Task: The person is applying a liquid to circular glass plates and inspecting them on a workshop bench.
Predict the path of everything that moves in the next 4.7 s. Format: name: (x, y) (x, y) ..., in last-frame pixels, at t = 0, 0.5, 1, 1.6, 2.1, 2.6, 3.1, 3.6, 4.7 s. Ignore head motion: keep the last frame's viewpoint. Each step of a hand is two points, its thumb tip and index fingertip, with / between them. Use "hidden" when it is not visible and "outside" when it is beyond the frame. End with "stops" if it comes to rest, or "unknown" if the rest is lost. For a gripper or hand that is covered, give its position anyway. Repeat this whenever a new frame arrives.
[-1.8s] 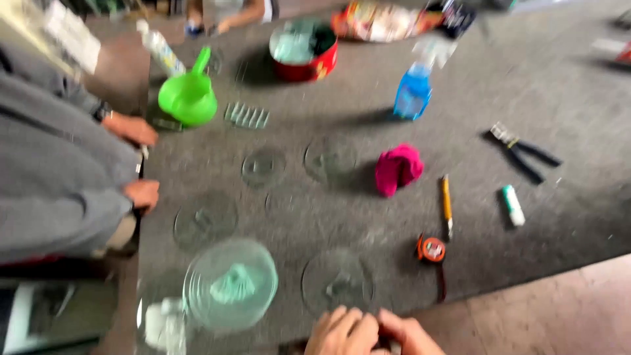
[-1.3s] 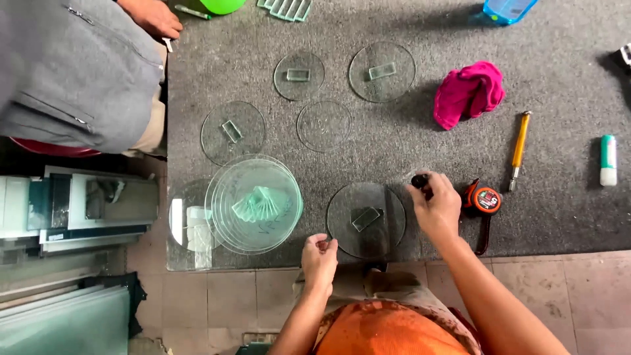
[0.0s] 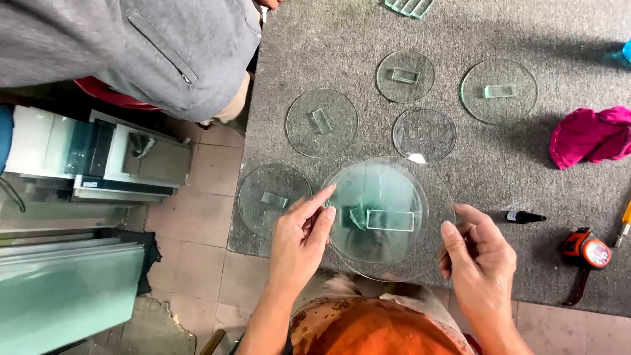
large round glass plate with rectangular glass block: (390, 220) (374, 214) (374, 215) (373, 215) (373, 212) (373, 214) (374, 214) (376, 212) (370, 215)
left hand: (332, 210)/(334, 184) (320, 202)/(322, 180) (321, 207)/(321, 184) (321, 207)/(321, 184) (318, 205)/(318, 183) (319, 206)/(319, 185) (319, 210)/(318, 187) (327, 218)/(319, 194) (317, 221)/(305, 196)
right hand: (447, 227)/(450, 211) (426, 213)/(430, 195) (427, 211)/(432, 193) (424, 208)/(431, 191) (423, 203)/(430, 188) (422, 207)/(430, 192) (421, 204)/(429, 186) (424, 194)/(429, 176) (415, 198)/(419, 183)

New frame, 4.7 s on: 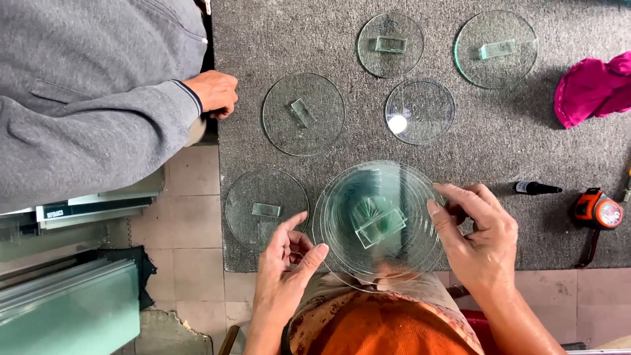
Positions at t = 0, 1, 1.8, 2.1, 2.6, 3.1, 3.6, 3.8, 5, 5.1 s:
large round glass plate with rectangular glass block: (381, 226) (385, 224) (387, 223) (391, 218) (392, 218) (395, 220) stops
left hand: (324, 246)/(304, 213) (324, 223)/(311, 194) (328, 228)/(320, 199) (341, 236)/(317, 200) (343, 238)/(319, 201) outside (339, 227)/(332, 193) stops
right hand: (433, 205)/(435, 187) (443, 222)/(448, 199) (444, 216)/(447, 191) (449, 196)/(451, 174) (447, 191)/(449, 176) (416, 210)/(412, 197) (457, 221)/(459, 200) (454, 225)/(459, 202) (452, 232)/(459, 206) (451, 232)/(458, 207)

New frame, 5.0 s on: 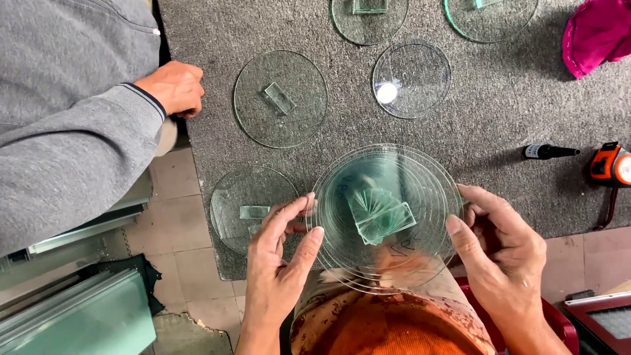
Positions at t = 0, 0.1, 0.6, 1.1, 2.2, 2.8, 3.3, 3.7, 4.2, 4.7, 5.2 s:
left hand: (319, 232)/(310, 198) (320, 233)/(309, 198) (319, 232)/(309, 198) (319, 231)/(309, 198) (315, 225)/(302, 184) (322, 222)/(313, 186) stops
right hand: (452, 223)/(458, 192) (451, 223)/(457, 194) (450, 224)/(457, 193) (451, 226)/(456, 194) (487, 211)/(463, 192) (460, 219)/(460, 196) (460, 219)/(461, 194) (457, 222)/(461, 195) stops

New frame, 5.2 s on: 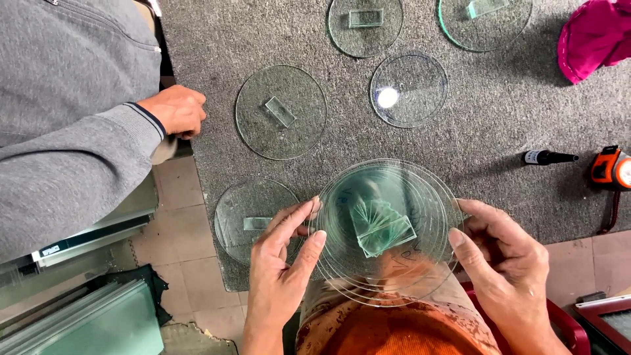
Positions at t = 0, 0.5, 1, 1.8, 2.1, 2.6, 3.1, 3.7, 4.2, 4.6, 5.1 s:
left hand: (322, 235)/(316, 201) (322, 235)/(315, 201) (321, 235)/(314, 201) (322, 236)/(314, 201) (323, 235)/(316, 200) (323, 236)/(316, 200) (324, 237)/(314, 201) (323, 237)/(314, 201) (325, 237)/(315, 199) (323, 226)/(309, 186) (280, 230)/(315, 173)
right hand: (453, 236)/(459, 205) (453, 238)/(457, 206) (453, 239)/(458, 207) (452, 237)/(454, 207) (453, 237)/(457, 207) (453, 238)/(458, 205) (453, 238)/(457, 204) (453, 238)/(457, 202) (453, 238)/(455, 203) (464, 232)/(457, 202) (511, 226)/(468, 176)

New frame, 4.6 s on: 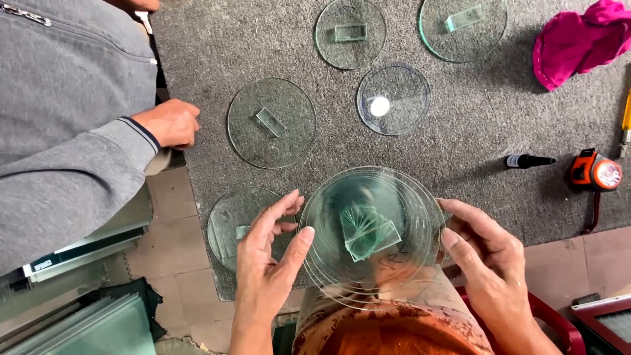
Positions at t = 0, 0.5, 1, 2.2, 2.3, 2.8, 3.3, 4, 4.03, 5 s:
left hand: (310, 231)/(296, 193) (265, 235)/(301, 180) (259, 252)/(310, 187) (262, 249)/(312, 187) (263, 249)/(311, 187) (264, 247)/(312, 187) (259, 250)/(310, 187) stops
right hand: (446, 234)/(440, 205) (485, 226)/(447, 180) (490, 230)/(432, 185) (467, 240)/(432, 183) (464, 242)/(433, 183) (465, 245)/(434, 185) stops

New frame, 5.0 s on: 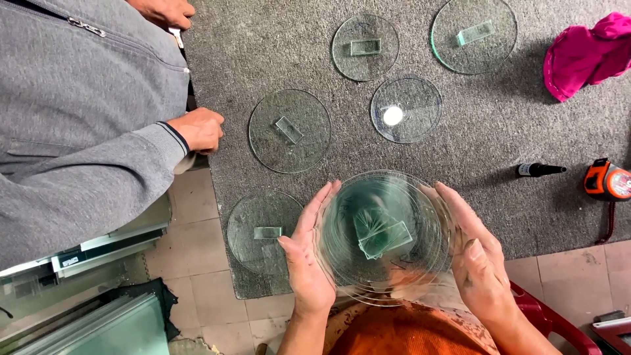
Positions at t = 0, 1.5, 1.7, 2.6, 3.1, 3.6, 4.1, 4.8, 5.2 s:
left hand: (281, 241)/(327, 188) (284, 240)/(327, 189) (287, 238)/(329, 188) (288, 236)/(329, 187) (287, 237)/(329, 187) (326, 226)/(327, 187) (338, 227)/(328, 189) stops
right hand: (471, 245)/(441, 186) (469, 246)/(441, 188) (469, 248)/(442, 186) (475, 247)/(441, 188) (482, 244)/(441, 189) (443, 235)/(438, 184) (422, 235)/(435, 185) stops

